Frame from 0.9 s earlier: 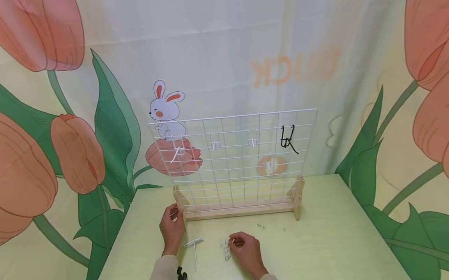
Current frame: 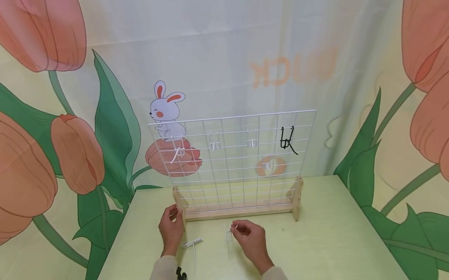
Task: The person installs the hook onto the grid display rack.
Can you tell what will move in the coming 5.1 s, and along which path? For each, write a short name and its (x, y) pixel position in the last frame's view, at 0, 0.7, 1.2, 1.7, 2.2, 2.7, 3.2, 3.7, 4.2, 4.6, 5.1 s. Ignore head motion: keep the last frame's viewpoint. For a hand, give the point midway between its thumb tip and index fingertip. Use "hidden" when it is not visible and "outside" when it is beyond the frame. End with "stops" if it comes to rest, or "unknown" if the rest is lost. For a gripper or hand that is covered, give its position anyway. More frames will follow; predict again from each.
white wire hook: (229, 234) (233, 211) (236, 191) (238, 171) (236, 165) (235, 166) stops
right hand: (231, 219) (235, 200) (238, 182) (239, 167) (234, 162) (232, 164) (232, 169) (233, 173) (233, 184) (227, 200) (214, 220)

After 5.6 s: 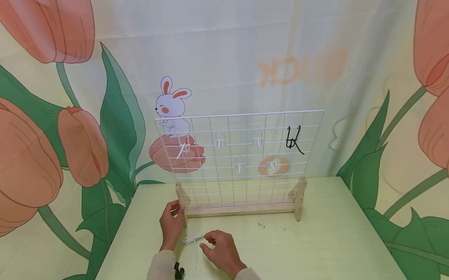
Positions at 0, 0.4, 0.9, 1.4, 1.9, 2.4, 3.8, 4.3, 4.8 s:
right hand: (204, 233) (197, 240) (199, 231) (200, 229) (202, 225) (202, 223) (201, 236) (205, 236) (208, 232)

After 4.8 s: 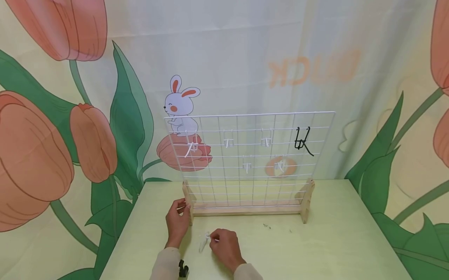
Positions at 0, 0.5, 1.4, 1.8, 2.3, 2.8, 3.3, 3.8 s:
white wire hook with long arm: (206, 240) (210, 229) (214, 210) (216, 199) (217, 181) (214, 169) (214, 163) hidden
right hand: (213, 231) (215, 220) (219, 202) (221, 191) (220, 176) (215, 167) (215, 162) unknown

